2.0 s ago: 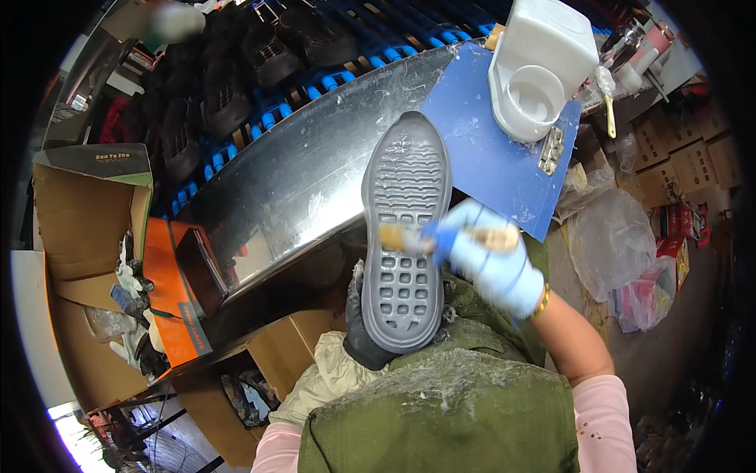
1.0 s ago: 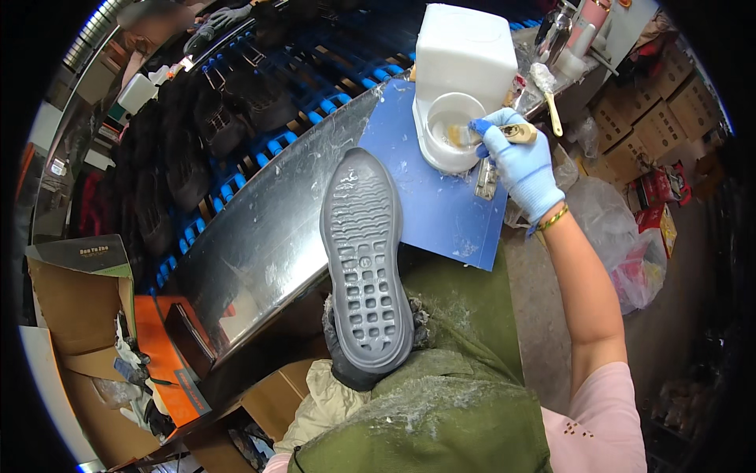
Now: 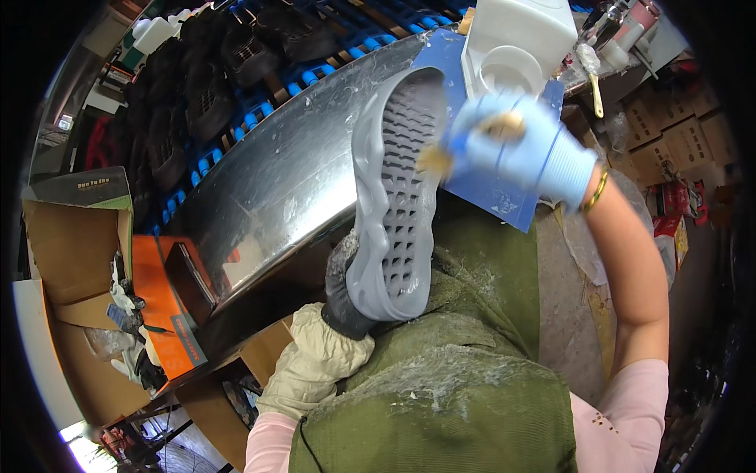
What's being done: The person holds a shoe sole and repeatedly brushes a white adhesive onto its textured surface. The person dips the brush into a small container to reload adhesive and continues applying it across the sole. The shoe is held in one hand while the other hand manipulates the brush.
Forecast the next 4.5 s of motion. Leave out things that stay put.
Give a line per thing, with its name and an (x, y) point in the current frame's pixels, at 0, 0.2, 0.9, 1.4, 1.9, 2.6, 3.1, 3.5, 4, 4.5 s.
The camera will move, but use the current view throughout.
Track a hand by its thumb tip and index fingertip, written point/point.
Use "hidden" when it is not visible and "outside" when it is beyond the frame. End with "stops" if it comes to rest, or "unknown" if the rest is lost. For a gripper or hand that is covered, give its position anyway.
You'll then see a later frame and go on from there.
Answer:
gray shoe sole: (399, 199) (396, 215) (423, 229) (399, 234) (366, 241) (390, 222) (356, 206) (328, 192) (361, 211) (398, 257)
wooden-handled glue brush: (470, 142) (562, 64) (437, 176) (430, 143) (411, 139) (456, 171) (461, 242) (518, 235) (498, 194) (460, 88)
left hand: (364, 237)/(402, 213) (360, 223)/(409, 212) (419, 231)/(448, 221) (366, 242)/(415, 219) (329, 247)/(371, 224) (364, 226)/(401, 208) (340, 216)/(379, 202) (329, 258)/(347, 228) (358, 214)/(400, 198) (348, 238)/(397, 222)
right hand: (468, 146)/(462, 145) (558, 52)/(550, 55) (438, 189)/(429, 175) (425, 151)/(419, 142) (415, 142)/(397, 135) (452, 173)/(448, 172) (454, 242)/(454, 235) (505, 221)/(506, 226) (487, 192)/(478, 167) (443, 142)/(436, 109)

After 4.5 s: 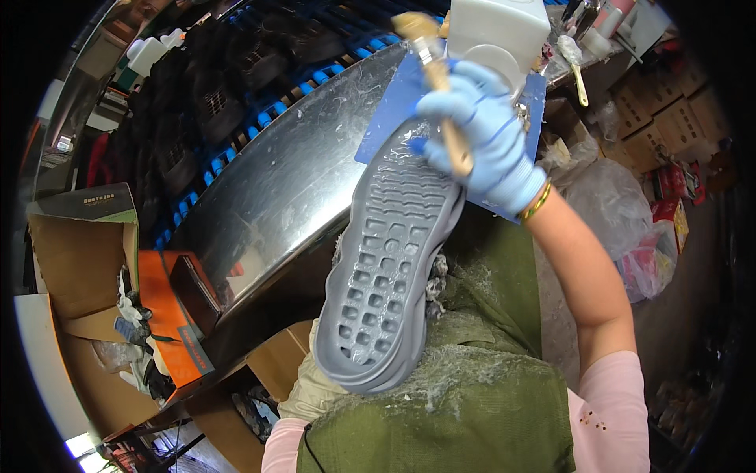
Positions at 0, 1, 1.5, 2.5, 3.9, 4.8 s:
gray shoe sole: (392, 254) (398, 229) (413, 232) hidden hidden hidden
gray shoe sole: hidden hidden hidden hidden (275, 77) (401, 209)
wooden-handled glue brush: (437, 89) (509, 207) (357, 307) outside outside (542, 108)
left hand: (343, 239)/(390, 221) (374, 231)/(419, 215) (369, 243)/(415, 224) unknown
right hand: (426, 141)/(416, 110) (573, 190)/(524, 187) (370, 337)/(340, 320) outside outside (553, 96)/(536, 94)

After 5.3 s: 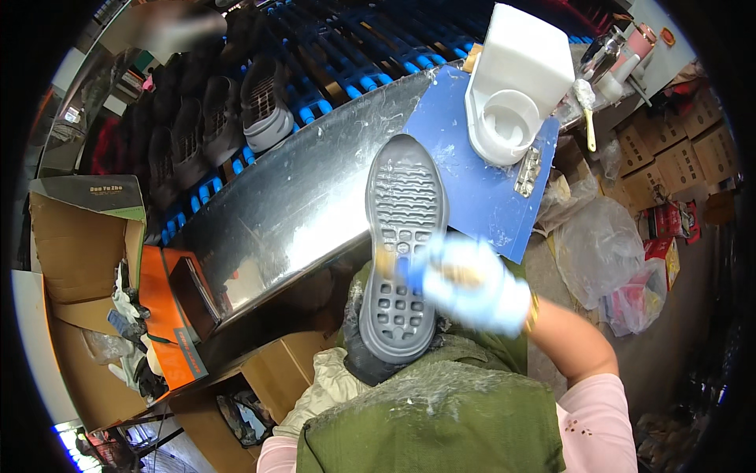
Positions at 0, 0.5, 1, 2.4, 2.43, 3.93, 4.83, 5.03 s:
gray shoe sole: (403, 246) (401, 257) (407, 251) (427, 230) (426, 231) (432, 270) (412, 241) (418, 237)
wooden-handled glue brush: (428, 270) (444, 195) (459, 252) (471, 309) (475, 292) (474, 185) (477, 300) (494, 220)
left hand: (363, 295)/(382, 272) (367, 287)/(408, 280) (385, 280)/(418, 276) (396, 269)/(425, 255) (400, 271)/(427, 256) (409, 269)/(434, 261) (398, 254)/(430, 243) (396, 254)/(436, 249)
right hand: (416, 277)/(416, 274) (432, 187)/(427, 189) (452, 252)/(445, 251) (471, 319)/(467, 320) (474, 302)/(469, 301) (468, 197)/(463, 196) (467, 301)/(466, 299) (486, 233)/(479, 233)

